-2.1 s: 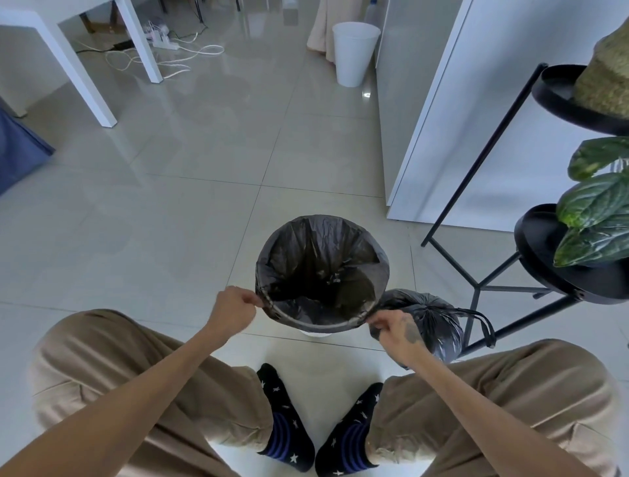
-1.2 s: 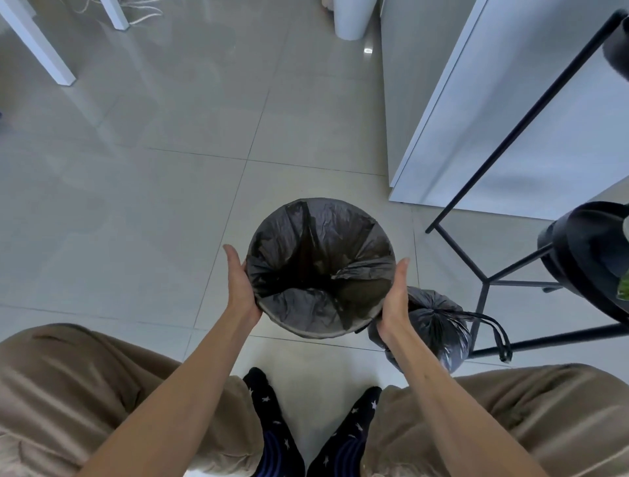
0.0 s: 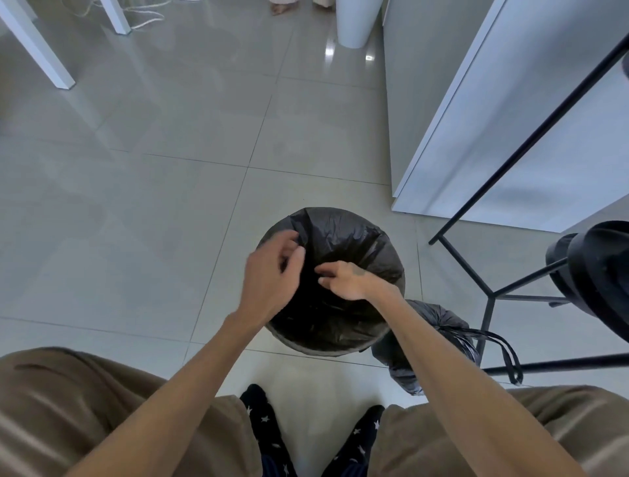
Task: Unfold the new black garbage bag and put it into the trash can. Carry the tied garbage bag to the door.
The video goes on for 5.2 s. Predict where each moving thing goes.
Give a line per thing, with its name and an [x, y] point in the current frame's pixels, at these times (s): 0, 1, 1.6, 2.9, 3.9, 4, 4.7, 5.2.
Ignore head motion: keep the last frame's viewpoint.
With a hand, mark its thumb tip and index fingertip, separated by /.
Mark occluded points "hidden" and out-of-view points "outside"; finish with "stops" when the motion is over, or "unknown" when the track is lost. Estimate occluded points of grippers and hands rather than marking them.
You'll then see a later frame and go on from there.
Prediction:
white plastic trash can: [327, 285] [327, 285] [327, 285] [320, 284] [393, 220] [394, 225] [388, 233] [388, 233]
open black garbage bag liner: [327, 280] [322, 285] [323, 281] [318, 277] [388, 213] [392, 219] [392, 205] [392, 205]
left hand: [298, 248]/[295, 231] [369, 326]/[344, 324] [302, 263]/[305, 247] [270, 289]/[247, 279] [357, 213]/[349, 203] [361, 214]/[353, 206] [347, 229]/[333, 240] [396, 331]/[384, 342]
right hand: [319, 280]/[315, 269] [324, 257]/[320, 239] [328, 287]/[327, 279] [386, 296]/[416, 283] [447, 241]/[454, 236] [450, 243]/[455, 239] [482, 275]/[486, 272] [480, 347]/[476, 326]

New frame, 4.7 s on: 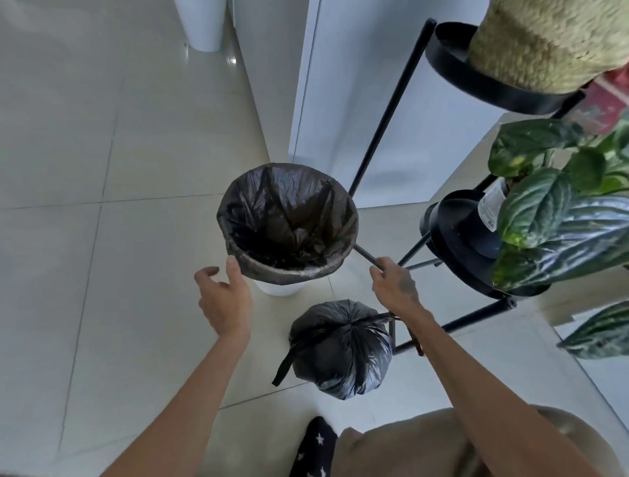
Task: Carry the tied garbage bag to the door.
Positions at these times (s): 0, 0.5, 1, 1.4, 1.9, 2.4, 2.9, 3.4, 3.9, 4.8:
tied full black garbage bag: [340, 347] [340, 345] [372, 375] [511, 469] outside hidden hidden hidden hidden hidden
left hand: [228, 257]/[218, 271] [311, 346]/[301, 363] [378, 334]/[357, 357] [578, 416]/[523, 434] outside unknown
right hand: [373, 264]/[378, 258] [389, 331]/[382, 312] [464, 378]/[475, 365] outside outside unknown

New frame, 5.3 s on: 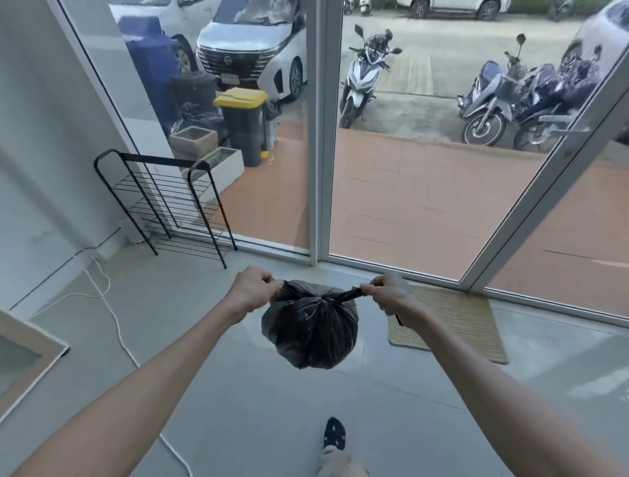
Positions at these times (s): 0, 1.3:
tied full black garbage bag: [311, 325] [300, 243]
left hand: [280, 281]/[273, 297] [288, 235]/[286, 240]
right hand: [361, 285]/[364, 297] [326, 240]/[324, 243]

